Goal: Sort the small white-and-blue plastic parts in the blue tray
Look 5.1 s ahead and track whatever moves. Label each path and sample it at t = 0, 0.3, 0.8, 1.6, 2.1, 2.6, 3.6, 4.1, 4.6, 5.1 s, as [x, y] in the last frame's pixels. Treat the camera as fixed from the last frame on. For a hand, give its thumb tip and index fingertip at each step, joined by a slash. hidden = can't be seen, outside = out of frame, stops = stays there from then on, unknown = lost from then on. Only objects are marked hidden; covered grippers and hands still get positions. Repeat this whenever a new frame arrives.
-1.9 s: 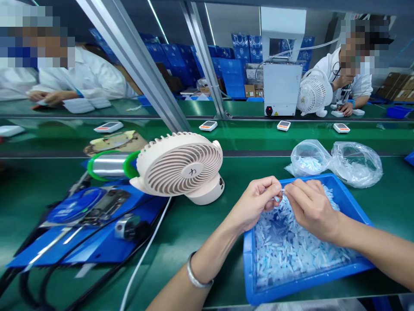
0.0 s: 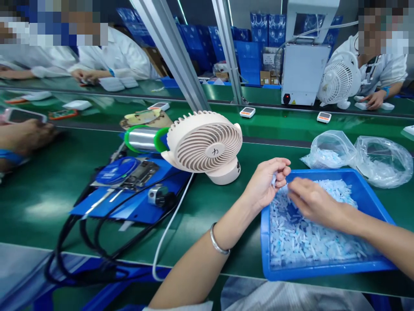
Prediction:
bunch of small white-and-blue plastic parts: [274, 180] hidden hidden hidden hidden hidden hidden hidden hidden [289, 188]
small white-and-blue plastic part: [288, 184] [301, 174] [299, 175] [305, 170] [308, 171] [306, 175] [305, 179] [304, 175] [304, 176] [301, 176]
left hand: [288, 165]/[290, 163] [304, 172]/[301, 180] [302, 172]/[300, 177] [304, 176]/[303, 177] [308, 176]/[303, 180] [309, 177]/[301, 185] [309, 176]/[300, 189] [306, 173]/[300, 187] [305, 174]/[300, 184] [305, 171]/[296, 188]
right hand: [291, 193]/[290, 200] [304, 176]/[303, 180] [305, 179]/[299, 186] [310, 172]/[303, 173] [313, 173]/[313, 174] [312, 176]/[310, 179] [313, 183]/[307, 194] [307, 177]/[302, 178] [309, 177]/[305, 185] [310, 181]/[301, 191]

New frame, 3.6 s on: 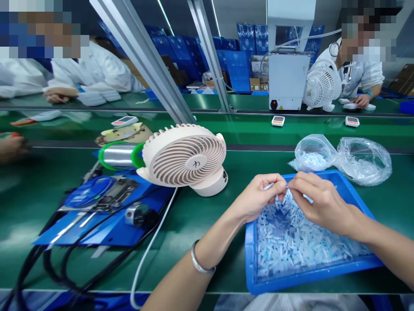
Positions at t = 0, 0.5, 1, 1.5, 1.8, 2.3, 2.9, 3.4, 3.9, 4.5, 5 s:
bunch of small white-and-blue plastic parts: hidden hidden hidden [272, 197] [267, 198] [268, 194] [264, 192] [270, 196] [265, 196] [265, 198] [267, 202]
small white-and-blue plastic part: [287, 186] [287, 182] [287, 182] [284, 182] [284, 181] [276, 186] hidden hidden hidden hidden hidden
left hand: [290, 183]/[284, 196] [288, 180]/[283, 194] [287, 181]/[283, 191] [287, 178]/[279, 195] [283, 174]/[282, 189] [277, 175]/[279, 179] [272, 174]/[275, 177] [280, 179]/[281, 183] [280, 175]/[282, 180] [283, 179]/[285, 179] [286, 181]/[285, 188]
right hand: [295, 189]/[290, 201] [290, 184]/[285, 184] [292, 183]/[289, 191] [293, 187]/[286, 198] [290, 183]/[286, 192] [283, 186]/[285, 188] [284, 204]/[281, 201] [279, 196]/[272, 180] [300, 215]/[300, 225] [289, 207]/[290, 211] [287, 193]/[286, 204]

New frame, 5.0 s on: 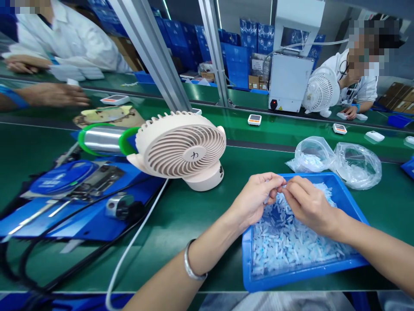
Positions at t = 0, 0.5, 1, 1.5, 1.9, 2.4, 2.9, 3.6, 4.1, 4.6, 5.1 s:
bunch of small white-and-blue plastic parts: [267, 200] [265, 197] hidden hidden hidden hidden hidden [263, 190] stops
small white-and-blue plastic part: [284, 186] [287, 176] [290, 179] [292, 182] [291, 184] [290, 180] [288, 187] [275, 180] [272, 177] hidden hidden
left hand: [287, 180]/[285, 187] [285, 178]/[285, 182] [295, 182]/[290, 191] [294, 183]/[290, 195] [294, 183]/[289, 197] [291, 178]/[288, 187] [292, 180]/[283, 197] [278, 173]/[274, 181] [273, 171]/[268, 175] [271, 169]/[272, 172] [275, 171]/[278, 171]
right hand: [287, 191]/[285, 203] [298, 181]/[286, 185] [293, 181]/[289, 183] [294, 182]/[292, 190] [297, 185]/[291, 194] [297, 182]/[289, 189] [297, 189]/[290, 201] [283, 187]/[287, 188] [283, 206]/[282, 209] [290, 209]/[282, 211] [275, 212]/[274, 209]

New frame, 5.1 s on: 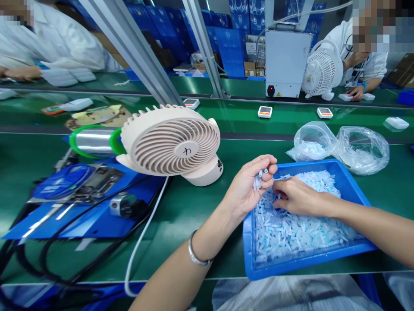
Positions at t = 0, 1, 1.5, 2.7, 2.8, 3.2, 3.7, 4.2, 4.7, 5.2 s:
bunch of small white-and-blue plastic parts: [259, 181] [265, 184] [264, 188] [264, 180] [263, 180] [263, 179] [263, 178] [263, 180] [265, 180] [261, 180]
small white-and-blue plastic part: hidden [280, 167] [286, 170] [289, 176] [288, 176] [287, 179] [285, 175] [284, 176] [284, 175] [274, 165]
left hand: [272, 161]/[275, 162] [283, 163]/[284, 173] [288, 171]/[284, 176] [291, 177]/[286, 187] [291, 177]/[286, 187] [291, 175]/[283, 189] [288, 169]/[281, 186] [287, 168]/[280, 184] [287, 167]/[280, 188] [275, 163]/[272, 170]
right hand: [276, 202]/[276, 199] [284, 171]/[284, 175] [287, 172]/[283, 171] [294, 179]/[288, 188] [294, 180]/[286, 188] [296, 182]/[292, 197] [294, 180]/[285, 187] [293, 178]/[288, 188] [294, 180]/[287, 190] [288, 167]/[288, 161]

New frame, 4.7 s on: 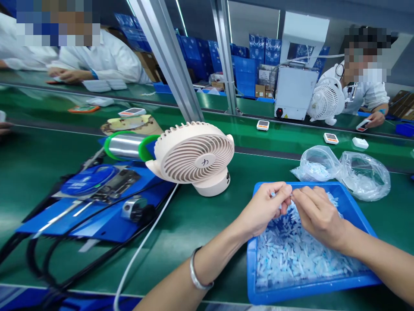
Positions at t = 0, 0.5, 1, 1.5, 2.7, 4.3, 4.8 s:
bunch of small white-and-blue plastic parts: [274, 197] [270, 197] [270, 201] [271, 177] hidden hidden hidden
small white-and-blue plastic part: [292, 194] [283, 183] [283, 190] [284, 162] hidden hidden hidden
left hand: [295, 186]/[288, 206] [284, 181]/[281, 188] [284, 187]/[278, 192] [281, 164]/[278, 167] [322, 156]/[324, 158] [288, 191]/[282, 184] unknown
right hand: [301, 199]/[294, 209] [296, 186]/[296, 180] [282, 210]/[276, 210] [285, 215]/[279, 216] [287, 219]/[277, 215] unknown

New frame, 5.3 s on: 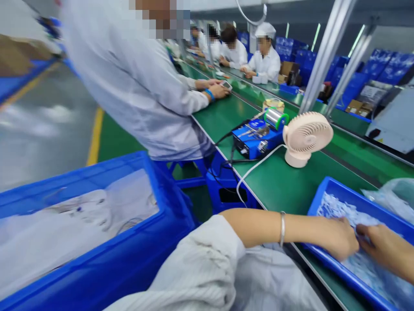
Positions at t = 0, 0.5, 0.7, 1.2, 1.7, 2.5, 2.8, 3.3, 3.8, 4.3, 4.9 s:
small white-and-blue plastic part: hidden hidden hidden [349, 193] [348, 186] [351, 186] [352, 181] [355, 187] [356, 184] [362, 184] [360, 181]
small white-and-blue plastic part: hidden hidden hidden hidden hidden hidden hidden [360, 193] [368, 188] [367, 186] [363, 184]
left hand: [340, 253]/[338, 257] [328, 248]/[353, 229] [332, 221]/[351, 212] [352, 199]/[347, 206] [346, 191]/[349, 197] [352, 185]/[356, 195] [350, 184]/[357, 190] [353, 187]/[358, 193] [359, 185]/[362, 188] [367, 185]/[364, 192] [366, 184]/[356, 188]
right hand: [360, 240]/[357, 246] [392, 292]/[363, 234] [367, 245]/[355, 212] [372, 227]/[366, 210] [359, 216]/[352, 220] [360, 218]/[356, 225] [354, 211]/[350, 216] [363, 197]/[361, 199] [367, 189]/[363, 189] [369, 187]/[362, 187] [364, 187]/[358, 188]

